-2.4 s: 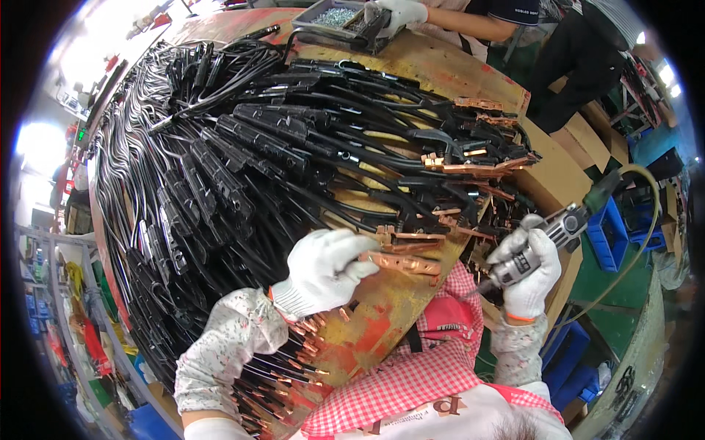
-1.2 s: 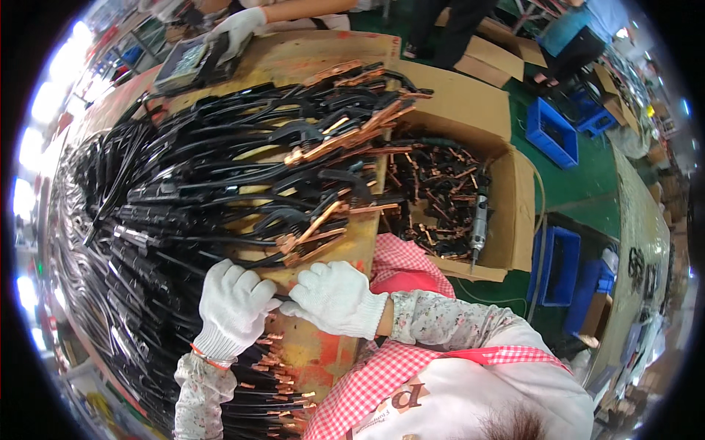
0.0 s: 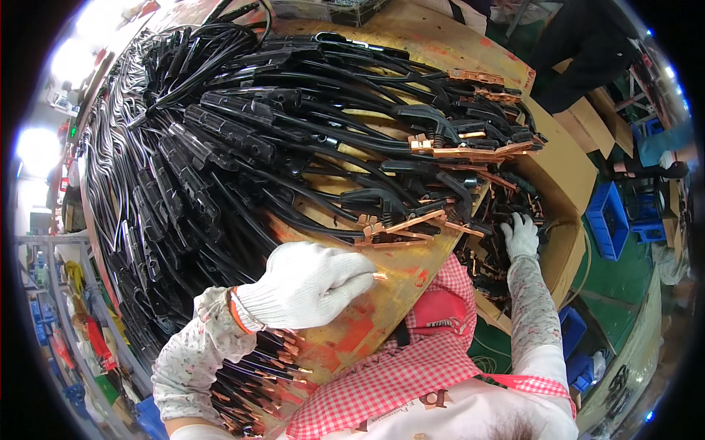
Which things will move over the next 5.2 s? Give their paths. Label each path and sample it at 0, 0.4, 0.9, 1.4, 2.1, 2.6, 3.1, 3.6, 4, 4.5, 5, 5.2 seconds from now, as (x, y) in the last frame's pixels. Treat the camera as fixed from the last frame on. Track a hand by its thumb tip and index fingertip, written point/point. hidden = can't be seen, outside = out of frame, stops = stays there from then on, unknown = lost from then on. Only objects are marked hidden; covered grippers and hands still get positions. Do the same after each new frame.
silver pneumatic screwdriver: (528, 277) (528, 277) (528, 277) (528, 277) (528, 277) (528, 277) (528, 277) (541, 254) (539, 265) (516, 320) (502, 321) (516, 324)
copper and black clamp: hidden (531, 227) (400, 284) (395, 282) (383, 281) (377, 278) (396, 284) (399, 270) (391, 266) (399, 266) (404, 266) (405, 263)
left hand: (365, 285)/(361, 277) (366, 282)/(365, 277) (362, 289)/(365, 280) (364, 287)/(366, 275) (354, 288)/(350, 281) (357, 289)/(341, 279) (367, 301)/(373, 257) (373, 284)/(375, 256) (373, 280)/(368, 259) (376, 279)/(369, 262) (379, 276)/(368, 263) (381, 274)/(372, 259)
right hand: (509, 224)/(516, 214) (551, 221)/(541, 211) (388, 299)/(390, 274) (384, 294)/(386, 269) (371, 289)/(368, 266) (367, 289)/(365, 264) (530, 264)/(550, 260) (553, 251)/(538, 231) (494, 268)/(505, 210) (431, 325)/(472, 281) (423, 326)/(459, 285) (438, 324)/(469, 275)

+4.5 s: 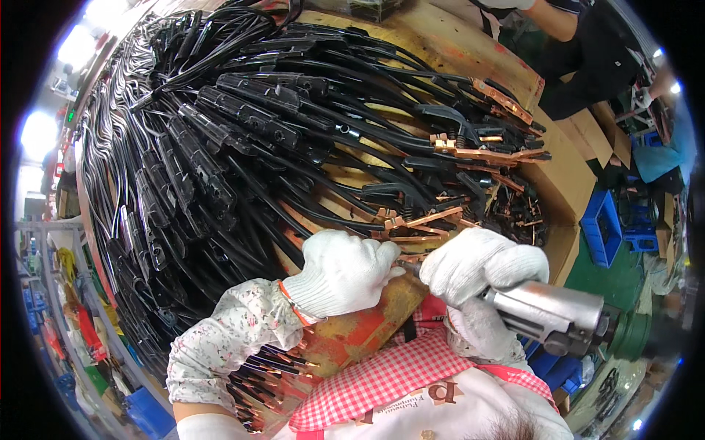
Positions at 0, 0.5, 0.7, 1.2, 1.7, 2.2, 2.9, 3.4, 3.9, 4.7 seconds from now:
silver pneumatic screwdriver: (534, 308) (526, 307) (538, 309) (529, 259) (527, 267) (525, 274) stops
copper and black clamp: (408, 261) (412, 261) (413, 258) (467, 208) (419, 223) stops
black cable with copper tip: (380, 262) (382, 264) (385, 261) (415, 216) (365, 231) stops
black cable with copper tip: hidden hidden hidden hidden hidden (295, 248) (321, 267) (335, 260) (353, 263) (361, 264)
left hand: (385, 273)/(378, 256) (389, 270)/(377, 257) (390, 268)/(382, 253) (454, 227)/(460, 190) (321, 280)/(323, 252) (281, 288)/(274, 272) (327, 279)/(335, 255) (338, 265)/(332, 257) (348, 269)/(352, 260) (360, 270)/(362, 258)
right hand: (458, 315)/(497, 273) (448, 316)/(486, 276) (463, 313)/(494, 267) (532, 244)/(528, 246) (525, 247)/(538, 232) (306, 267)/(317, 253) (315, 275)/(332, 274) (471, 251)/(482, 248) (461, 257)/(469, 259) (371, 286)/(375, 257)

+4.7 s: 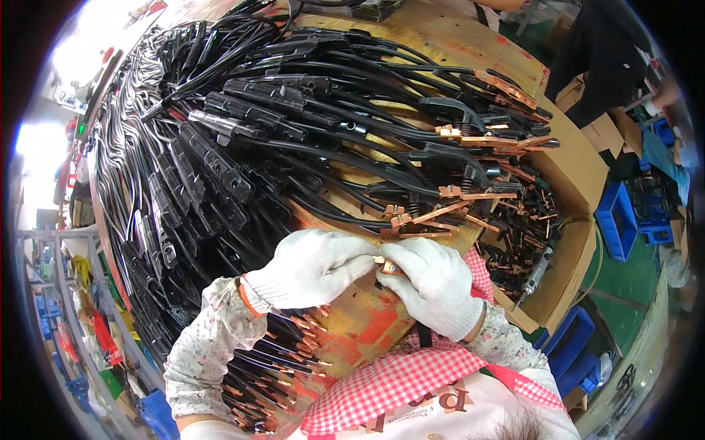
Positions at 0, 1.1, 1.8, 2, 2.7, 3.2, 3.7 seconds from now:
silver pneumatic screwdriver: (538, 272) (538, 272) (538, 272) (538, 272) (553, 232) (518, 274) (515, 298)
copper and black clamp: (397, 268) (383, 264) (405, 264) (406, 262) (396, 255) (400, 256) (402, 256)
left hand: (371, 265)/(373, 254) (352, 273)/(347, 260) (370, 283)/(371, 245) (374, 274)/(378, 241) (372, 266)/(368, 244) (377, 268)/(371, 249) (377, 268)/(370, 252)
right hand: (383, 283)/(385, 252) (375, 274)/(375, 250) (514, 243)/(532, 226) (538, 258)/(549, 256) (522, 238)/(522, 174) (427, 288)/(462, 230) (412, 315)/(445, 268)

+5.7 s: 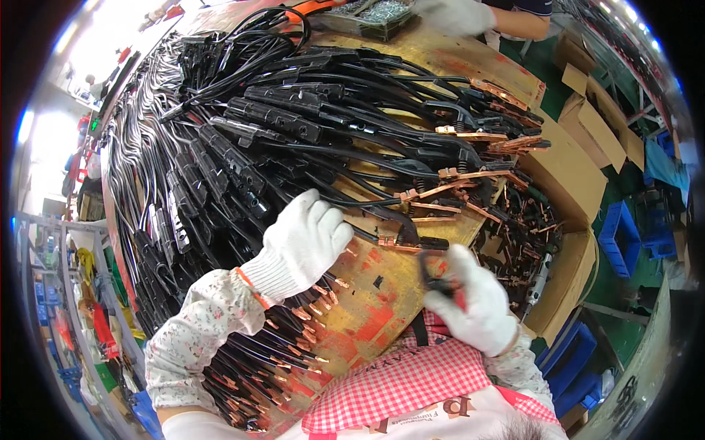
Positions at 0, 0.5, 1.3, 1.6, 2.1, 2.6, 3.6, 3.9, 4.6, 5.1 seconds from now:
silver pneumatic screwdriver: (540, 280) (540, 280) (540, 280) (540, 280) (540, 280) (557, 257) (471, 247) (466, 249) (538, 256) (540, 279)
copper and black clamp: (441, 280) (413, 272) (390, 271) (377, 268) (404, 273) (407, 258) (410, 259) (413, 257) (398, 262) (413, 193)
black cable with copper tip: (344, 249) (373, 263) (368, 263) (361, 260) (367, 261) (370, 252) (378, 257) (380, 257) (364, 252) (390, 185)
left hand: (308, 221)/(315, 211) (362, 270)/(369, 255) (357, 266)/(354, 261) (350, 265)/(351, 257) (370, 275)/(378, 244) (377, 265)/(379, 242) (381, 267)/(377, 248) (380, 266)/(375, 249) (369, 265)/(373, 243) (401, 202)/(408, 167)
right hand: (430, 305)/(453, 243) (402, 281)/(406, 251) (379, 275)/(377, 248) (368, 275)/(370, 250) (532, 278)/(558, 267) (578, 245)/(568, 228) (421, 270)/(449, 223) (415, 270)/(436, 225) (540, 230)/(536, 231) (515, 254)/(529, 249)

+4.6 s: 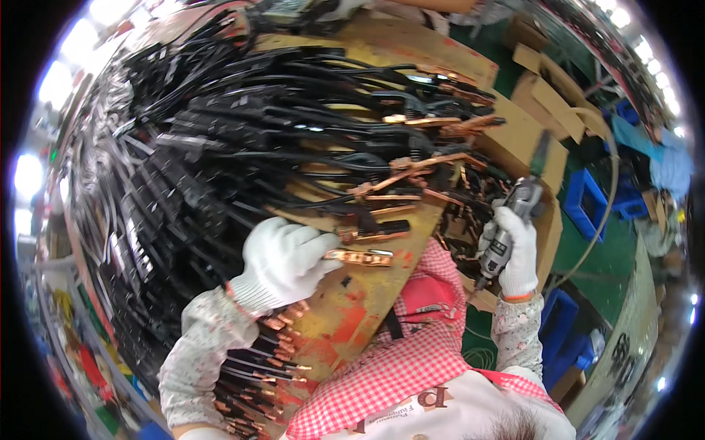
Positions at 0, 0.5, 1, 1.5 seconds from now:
silver pneumatic screwdriver: (504, 233) (510, 255) (512, 266) hidden
copper and black clamp: (361, 257) (367, 186) (398, 186) (398, 186)
black cable with copper tip: (324, 254) (340, 182) (345, 195) (345, 195)
left hand: (331, 266)/(331, 243) (354, 198)/(356, 162) (265, 266)/(270, 247) (275, 273)/(280, 269)
right hand: (503, 208)/(499, 208) (480, 233)/(495, 226) (436, 225)/(440, 226) (505, 220)/(489, 214)

